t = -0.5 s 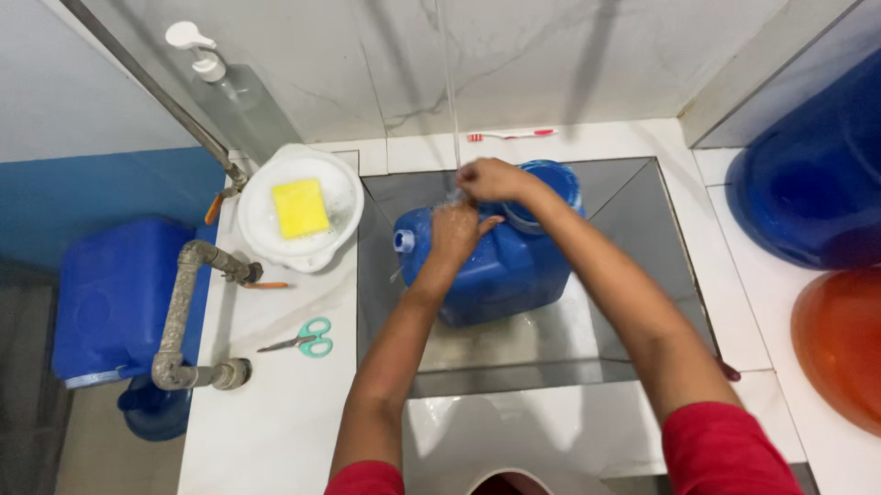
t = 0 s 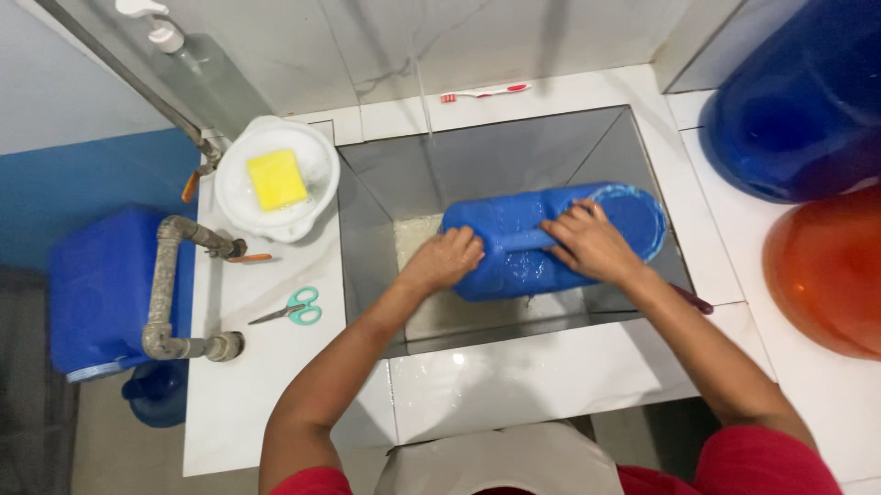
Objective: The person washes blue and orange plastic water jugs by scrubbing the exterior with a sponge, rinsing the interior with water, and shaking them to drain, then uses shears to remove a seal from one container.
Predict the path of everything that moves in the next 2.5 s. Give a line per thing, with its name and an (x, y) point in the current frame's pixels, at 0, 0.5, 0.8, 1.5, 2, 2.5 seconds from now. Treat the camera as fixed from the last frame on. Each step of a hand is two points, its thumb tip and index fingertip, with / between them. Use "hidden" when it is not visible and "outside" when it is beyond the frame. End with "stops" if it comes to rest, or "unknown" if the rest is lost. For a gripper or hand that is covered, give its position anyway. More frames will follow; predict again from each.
blue rectangular water jug with handle: (551, 243) (553, 276) (585, 285) (576, 288) (598, 290) (598, 290)
teal-handled scissors: (292, 309) (292, 309) (292, 309) (353, 252) (563, 220) (544, 306)
small blue spout cap: (433, 254) (492, 295) (488, 283) (477, 255) (470, 234) (458, 206)
left hand: (476, 256)/(471, 243) (500, 312)/(498, 284) (528, 309)/(533, 288) (510, 315)/(517, 285) (501, 238)/(485, 236) (469, 217)/(465, 201)
right hand: (544, 246)/(539, 222) (579, 277)/(561, 259) (447, 269)/(434, 259) (380, 246)/(382, 238) (532, 215)/(532, 214) (520, 258)/(510, 292)

